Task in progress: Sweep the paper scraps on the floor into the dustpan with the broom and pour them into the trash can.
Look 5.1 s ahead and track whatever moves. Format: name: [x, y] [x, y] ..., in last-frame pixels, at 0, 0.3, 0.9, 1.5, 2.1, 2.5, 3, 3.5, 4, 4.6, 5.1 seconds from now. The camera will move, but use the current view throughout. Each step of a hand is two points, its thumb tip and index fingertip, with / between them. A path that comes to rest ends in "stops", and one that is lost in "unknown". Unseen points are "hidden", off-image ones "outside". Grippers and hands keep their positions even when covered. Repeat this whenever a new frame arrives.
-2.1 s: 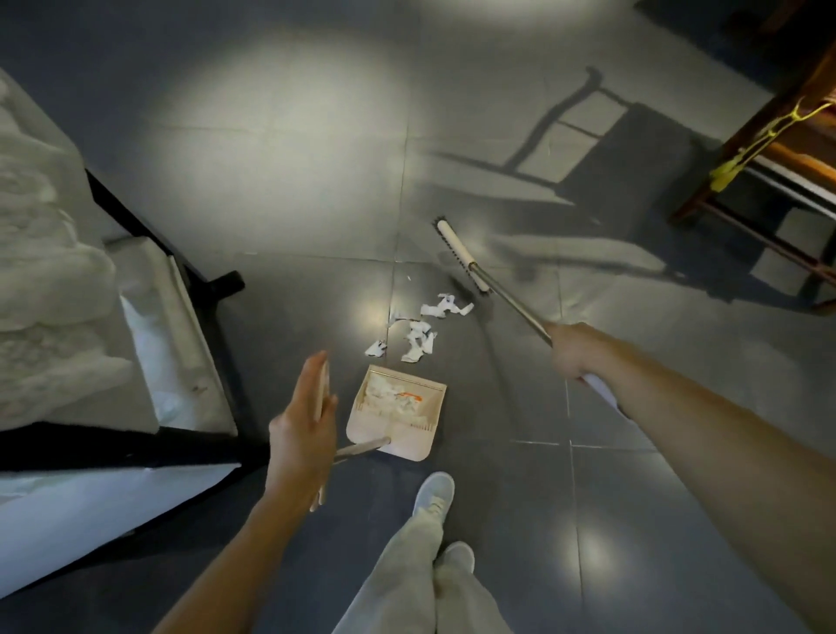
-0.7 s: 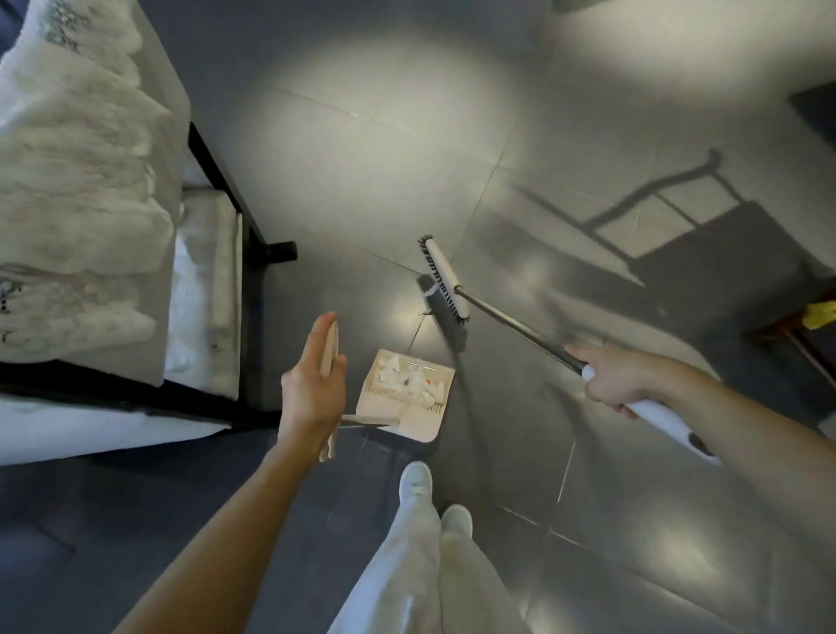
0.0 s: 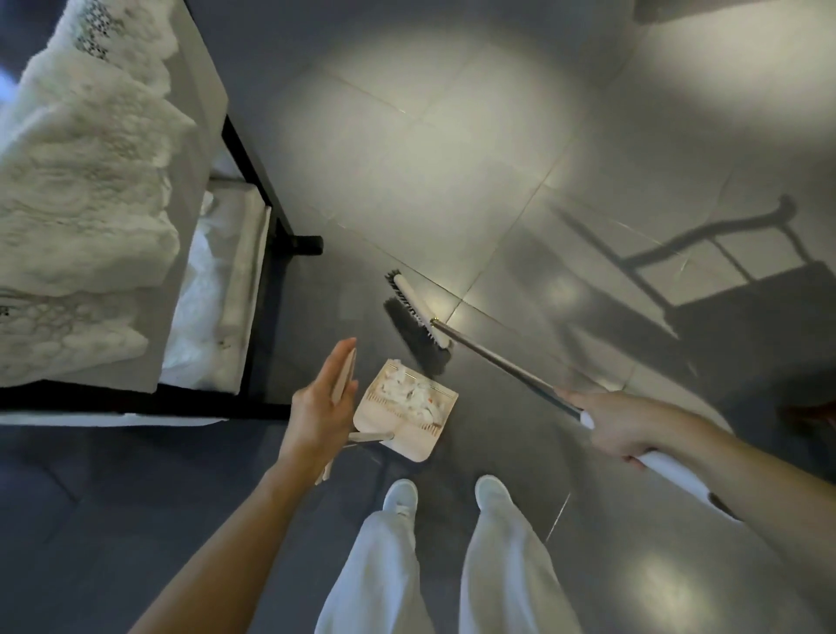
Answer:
long-handled white broom: [499, 361] [526, 331] [469, 499] [386, 550] outside outside outside outside outside outside outside
beige long-handled dustpan: [405, 412] [437, 441] [425, 535] outside outside outside outside outside outside outside outside
pile of white paper scraps: [410, 395] [439, 423] [386, 568] outside outside outside outside outside outside outside outside
left hand: [351, 380]/[353, 338] [362, 442]/[357, 398] [331, 545]/[305, 504] outside outside outside outside outside outside outside outside
right hand: [610, 430]/[554, 387] [613, 384]/[573, 353] [593, 512]/[522, 487] [482, 554]/[426, 525] outside [332, 625]/[285, 601] outside outside outside outside outside

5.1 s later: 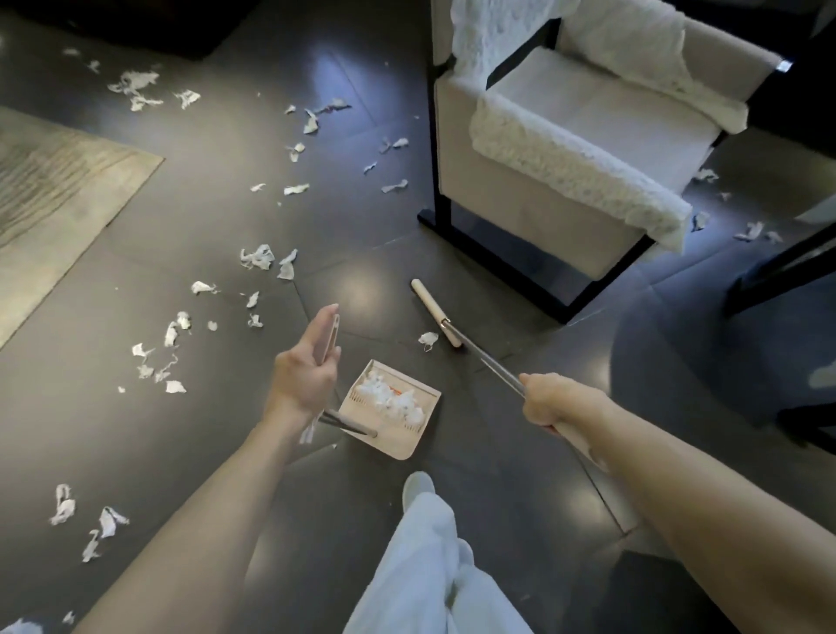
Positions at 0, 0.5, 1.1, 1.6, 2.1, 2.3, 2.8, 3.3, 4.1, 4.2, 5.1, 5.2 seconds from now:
long-handled white broom: [486, 358] [485, 401] [408, 450] [343, 605] [443, 601] [489, 630] outside outside outside outside outside outside
beige long-handled dustpan: [389, 412] [400, 426] outside outside outside outside outside outside outside outside outside outside
pile of white paper scraps: [391, 399] [400, 411] [310, 627] outside outside outside outside outside outside outside outside outside
left hand: [334, 352]/[336, 306] [330, 402]/[330, 350] outside outside outside outside outside outside outside outside outside outside
right hand: [546, 419]/[527, 396] [606, 442]/[543, 403] [503, 482]/[461, 447] [454, 612]/[407, 580] outside/[511, 623] outside outside outside outside outside outside outside

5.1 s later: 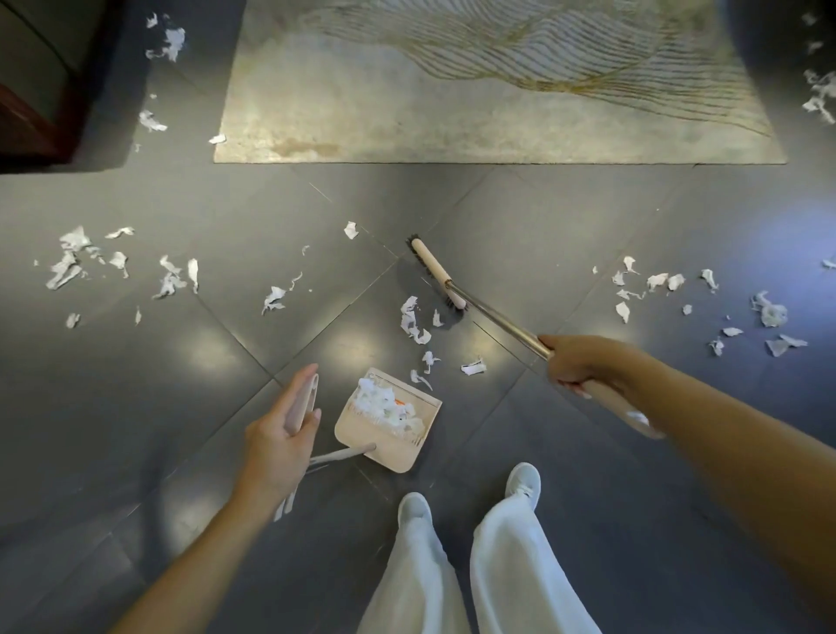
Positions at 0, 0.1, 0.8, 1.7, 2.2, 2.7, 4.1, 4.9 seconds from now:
long-handled white broom: [496, 319] [481, 309] [516, 403] [566, 408] [759, 281] [834, 219] outside outside
beige long-handled dustpan: [388, 421] [388, 409] [416, 404] [503, 362] [684, 235] [734, 167] outside outside
pile of white paper scraps: [388, 408] [388, 397] [419, 386] [507, 340] [695, 224] [747, 157] outside outside
left hand: [314, 414]/[317, 367] [315, 398]/[317, 354] [354, 358]/[369, 319] [459, 301]/[492, 264] [639, 186]/[673, 151] [720, 123]/[764, 94] outside outside
right hand: [570, 380]/[544, 349] [547, 362]/[525, 334] [614, 491]/[570, 431] [637, 506]/[595, 443] [799, 361]/[774, 319] outside outside outside

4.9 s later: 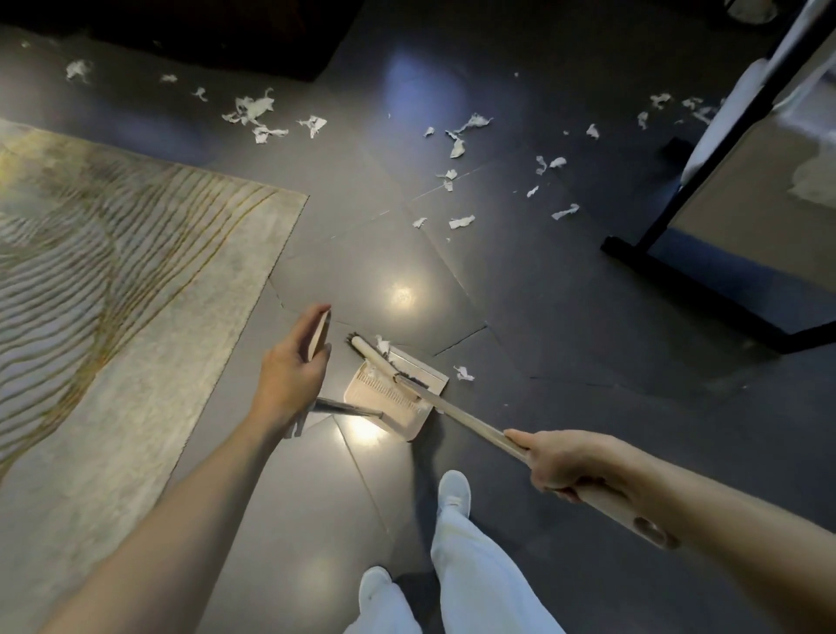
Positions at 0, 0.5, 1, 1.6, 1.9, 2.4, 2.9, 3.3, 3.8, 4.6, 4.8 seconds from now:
long-handled white broom: [457, 414] [452, 553] [502, 488] [490, 521] [572, 490] [541, 464] [471, 379] [498, 202] [495, 121] [444, 61] [472, 30]
beige long-handled dustpan: [393, 397] [313, 548] [309, 621] [403, 513] [452, 463] [449, 429] [410, 320] [421, 173] [403, 110] [384, 31] [398, 30]
pile of white paper scraps: [350, 463] [319, 522] [313, 590] [401, 477] [464, 436] [460, 405] [438, 256] [425, 159] [406, 100] [377, 11] [401, 16]
left hand: [328, 346]/[328, 303] [233, 509]/[237, 460] [221, 585]/[224, 542] [359, 447]/[376, 414] [398, 415]/[420, 378] [438, 360]/[463, 324] [397, 264]/[417, 228] [388, 141]/[395, 104] [369, 64]/[376, 35] [362, 15]/outside [374, 8]/outside
right hand: [550, 484]/[500, 427] outside/[508, 576] [579, 594]/[548, 508] [579, 630]/[535, 540] [663, 629]/[618, 526] [577, 582]/[569, 504] [538, 471]/[510, 408] [555, 250]/[532, 225] [529, 146]/[524, 152] [498, 64]/[480, 80] [520, 33]/[506, 49]

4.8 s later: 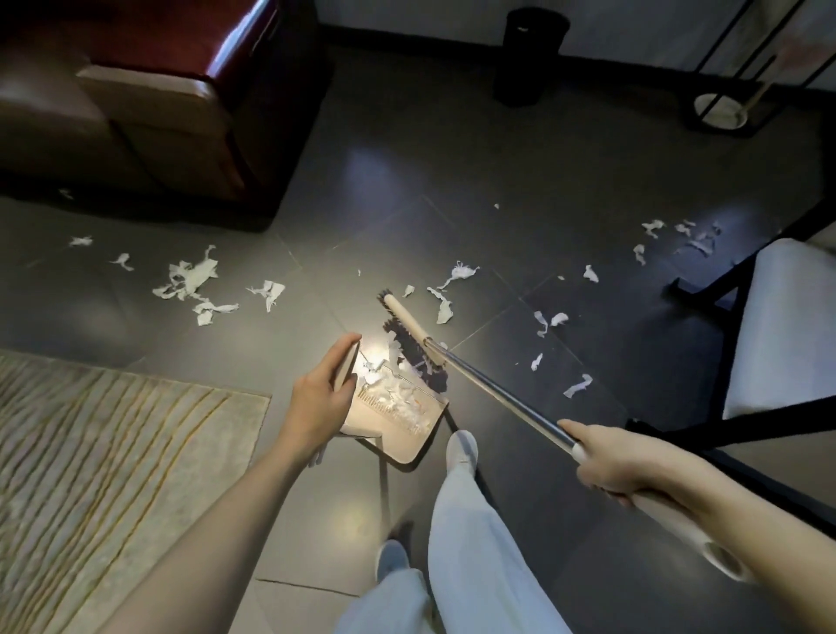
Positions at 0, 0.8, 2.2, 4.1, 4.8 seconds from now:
long-handled white broom: [502, 395] [492, 288] [535, 98] outside outside
beige long-handled dustpan: [393, 416] [437, 292] [444, 62] outside outside
pile of white paper scraps: [395, 388] [445, 240] outside outside outside
left hand: [352, 378]/[359, 335] [384, 273]/[389, 233] [404, 33]/outside outside outside
right hand: [593, 464]/[556, 424] [552, 319]/[531, 305] [583, 157]/[566, 129] outside outside

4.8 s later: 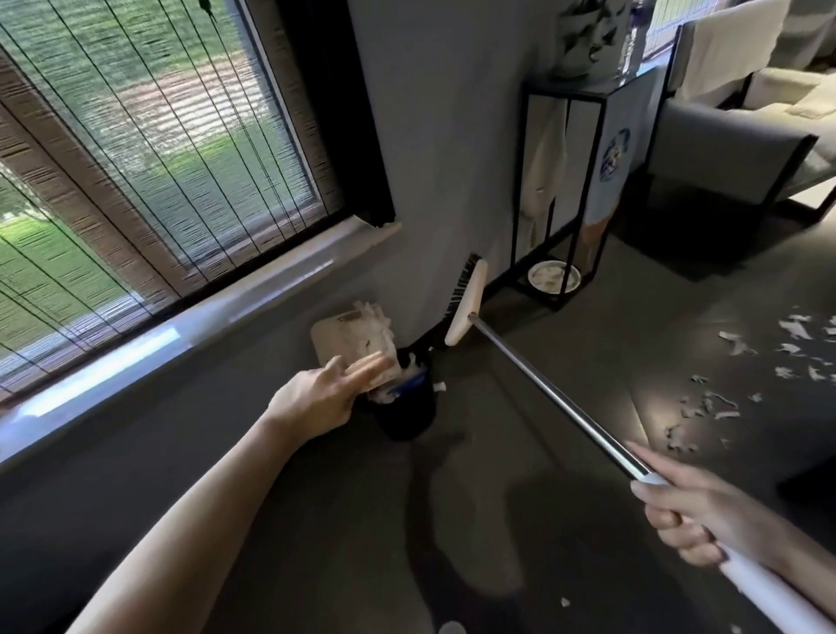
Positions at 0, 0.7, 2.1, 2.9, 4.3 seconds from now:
long-handled white broom: [555, 396] [579, 399] [587, 436] [595, 466] [723, 436]
beige long-handled dustpan: [355, 346] [375, 351] [389, 336] [410, 351] [593, 423]
pile of white paper scraps: [375, 345] [408, 360] [443, 386] [443, 386] hidden
left hand: [352, 390]/[387, 349] [448, 428]/[434, 402] [449, 492]/[435, 435] [476, 506]/[459, 452] [526, 314]/[526, 269]
right hand: [629, 492]/[612, 439] [650, 498]/[633, 442] [636, 516]/[623, 472] [649, 551]/[634, 501] [786, 525]/[761, 480]

